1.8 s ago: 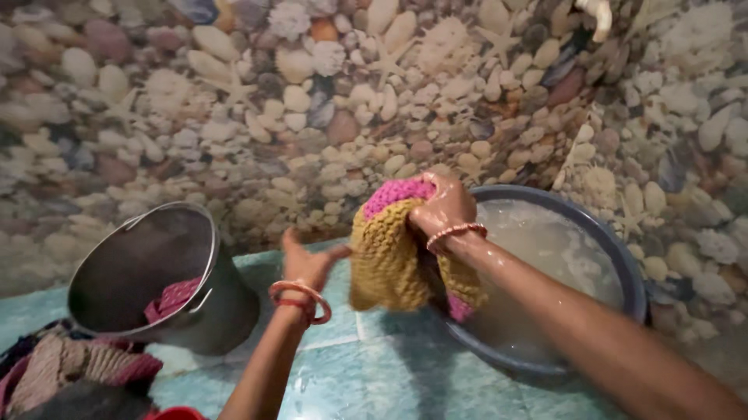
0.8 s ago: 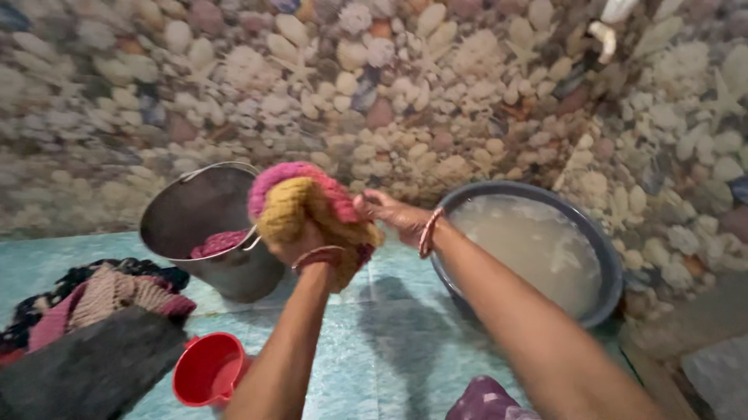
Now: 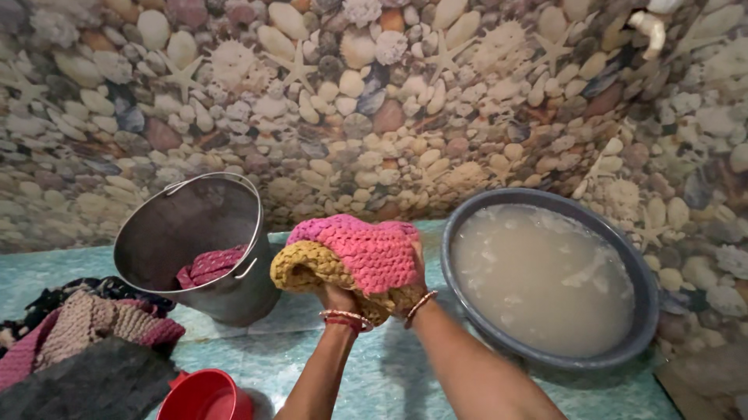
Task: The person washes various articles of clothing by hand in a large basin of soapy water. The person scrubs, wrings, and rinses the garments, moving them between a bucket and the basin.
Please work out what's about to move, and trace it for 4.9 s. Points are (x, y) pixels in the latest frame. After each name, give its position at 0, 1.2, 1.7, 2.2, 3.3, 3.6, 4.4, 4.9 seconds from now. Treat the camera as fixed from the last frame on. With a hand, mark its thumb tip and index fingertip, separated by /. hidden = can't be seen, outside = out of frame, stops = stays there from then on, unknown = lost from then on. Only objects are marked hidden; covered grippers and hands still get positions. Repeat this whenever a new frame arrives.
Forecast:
yellow and pink crocheted mat: (348, 261) (347, 241) (341, 219) (353, 217) (340, 228) (336, 232) outside outside
left hand: (315, 267)/(339, 248) (333, 250)/(329, 233) (338, 222)/(339, 214) (347, 220)/(343, 210) (337, 232)/(335, 223) (335, 231)/(329, 220) outside outside
right hand: (433, 231)/(377, 219) (421, 215)/(359, 213) (382, 233)/(339, 248) (391, 208)/(354, 205) (373, 226)/(340, 219) (368, 230)/(336, 222) (185, 364)/(201, 388) outside

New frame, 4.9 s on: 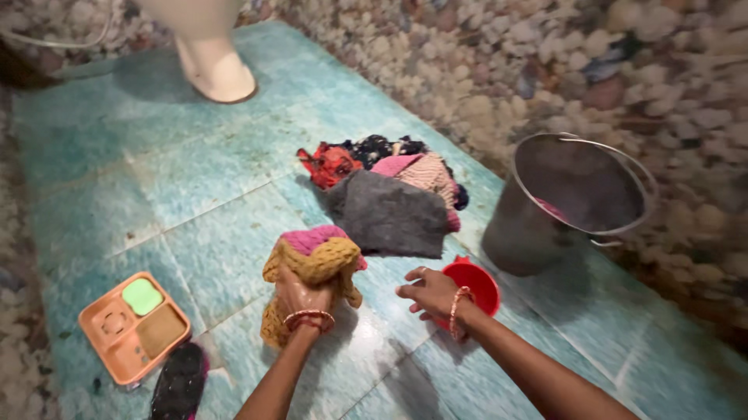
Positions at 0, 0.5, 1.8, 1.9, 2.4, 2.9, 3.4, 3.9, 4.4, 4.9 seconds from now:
yellow and pink crocheted mat: (311, 271) (314, 297) (334, 286) stops
round dark grey mat with flower: (388, 215) (388, 215) (370, 222) (376, 219) (447, 216) (680, 318) outside outside outside outside
left hand: (334, 278)/(296, 260) (351, 312)/(341, 269) (353, 245)/(318, 242) (336, 214)/(313, 234) (435, 167)/(441, 186) (648, 265)/(631, 265) outside/(747, 334) outside outside/(729, 352) (710, 346)/(690, 327)
right hand: (397, 291)/(407, 281) (402, 288)/(409, 275) (384, 241)/(380, 229) (392, 237)/(387, 225) (504, 226)/(474, 201) outside outside outside outside outside

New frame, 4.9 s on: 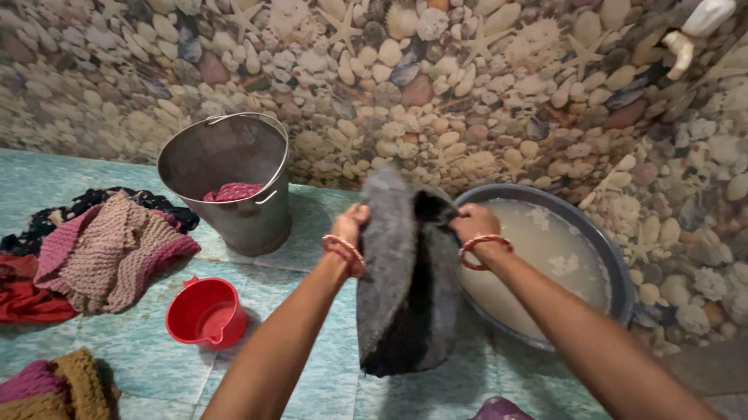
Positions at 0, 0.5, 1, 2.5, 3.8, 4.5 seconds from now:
round dark grey mat with flower: (404, 278) (370, 305) (345, 281) (338, 264) stops
red plastic mug: (207, 314) (207, 314) (207, 314) (444, 280) (419, 304) (389, 292)
left hand: (369, 212)/(364, 205) (316, 294)/(293, 281) (342, 348)/(322, 311) (362, 324)/(347, 291) (380, 357)/(359, 317) (322, 306)/(293, 292)
right hand: (452, 221)/(459, 215) (454, 244)/(459, 247) (354, 302)/(350, 284) (416, 279)/(428, 262) (428, 344)/(444, 331) (402, 326)/(401, 316)

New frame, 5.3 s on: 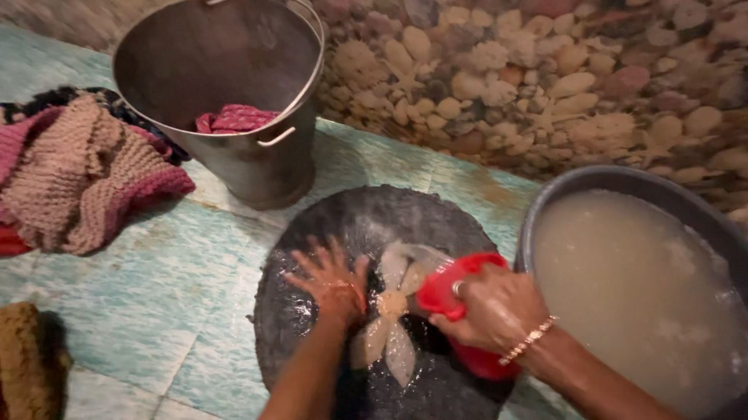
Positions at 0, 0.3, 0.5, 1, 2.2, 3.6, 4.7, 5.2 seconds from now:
round dark grey mat with flower: (390, 303) (390, 303) (390, 303) (390, 303) (390, 303) (390, 303) (418, 237) (469, 222)
red plastic mug: (470, 309) (480, 365) (507, 374) (696, 333) (548, 337) (214, 361) stops
left hand: (365, 258)/(334, 234) (442, 395)/(448, 335) (427, 418)/(439, 354) (434, 352)/(419, 297) (424, 309)/(422, 266) (306, 319)/(327, 297) (342, 231)/(310, 185) (453, 264)/(382, 177)
right hand: (438, 327)/(476, 315) (472, 399)/(481, 374) (439, 399)/(447, 385) (602, 313)/(617, 304) (511, 381)/(521, 354) (268, 358)/(250, 317) (439, 224)/(444, 196) (417, 212)/(431, 172)

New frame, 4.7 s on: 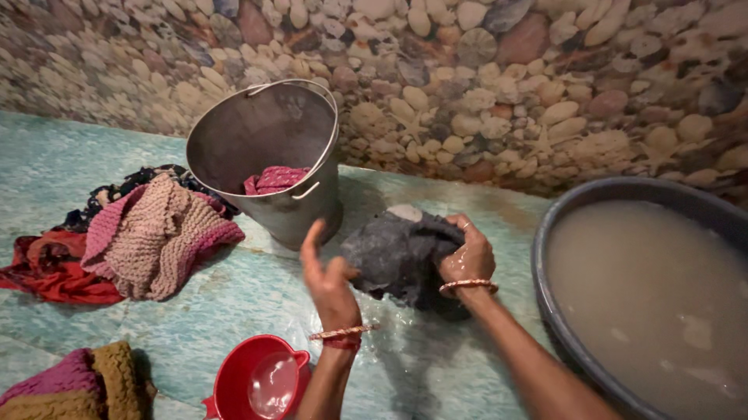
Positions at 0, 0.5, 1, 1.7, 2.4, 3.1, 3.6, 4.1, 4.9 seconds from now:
round dark grey mat with flower: (403, 257) (423, 239) (388, 243) (435, 239) (468, 243) (496, 259) (589, 268) (669, 304) (631, 299)
left hand: (356, 258)/(329, 223) (454, 280)/(387, 211) (420, 238)/(364, 224) (454, 263)/(437, 237) (492, 224)/(454, 210) (508, 231)/(488, 233) (591, 264)/(511, 242) (617, 311)/(617, 274) (576, 347)/(590, 303)
right hand: (444, 246)/(445, 221) (417, 238)/(426, 203) (460, 245)/(451, 243) (465, 242)/(448, 240) (502, 221)/(478, 225) (509, 239)/(476, 239) (670, 243)/(637, 252) outside (594, 345)/(606, 298)

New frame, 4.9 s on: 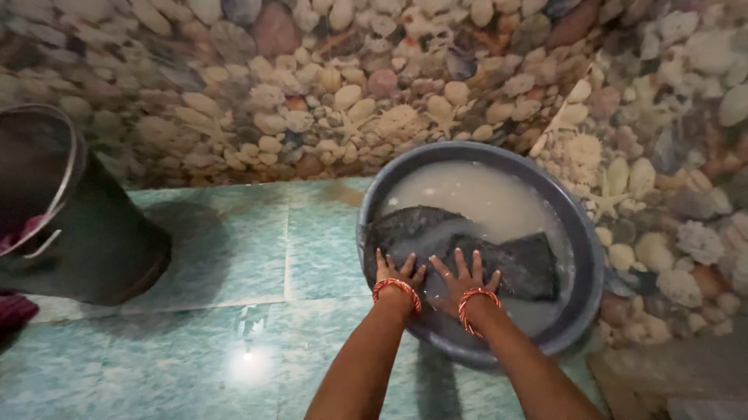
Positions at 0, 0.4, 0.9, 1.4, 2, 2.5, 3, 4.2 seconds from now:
round dark grey mat with flower: (458, 252) (453, 254) (447, 277) (436, 302) (433, 298) (431, 291) (426, 295) (473, 256)
left hand: (418, 313)/(423, 267) (433, 312)/(420, 270) (432, 363)/(420, 314) (423, 400)/(406, 344) (381, 380)/(390, 315) (387, 350)/(382, 325) (416, 329)/(396, 286) (475, 163)/(475, 131)
right hand: (432, 304)/(435, 259) (443, 314)/(440, 278) (439, 335)/(434, 307) (426, 373)/(415, 336) (407, 340)/(423, 286) (441, 333)/(452, 310) (434, 307)/(437, 291) (556, 208)/(570, 176)

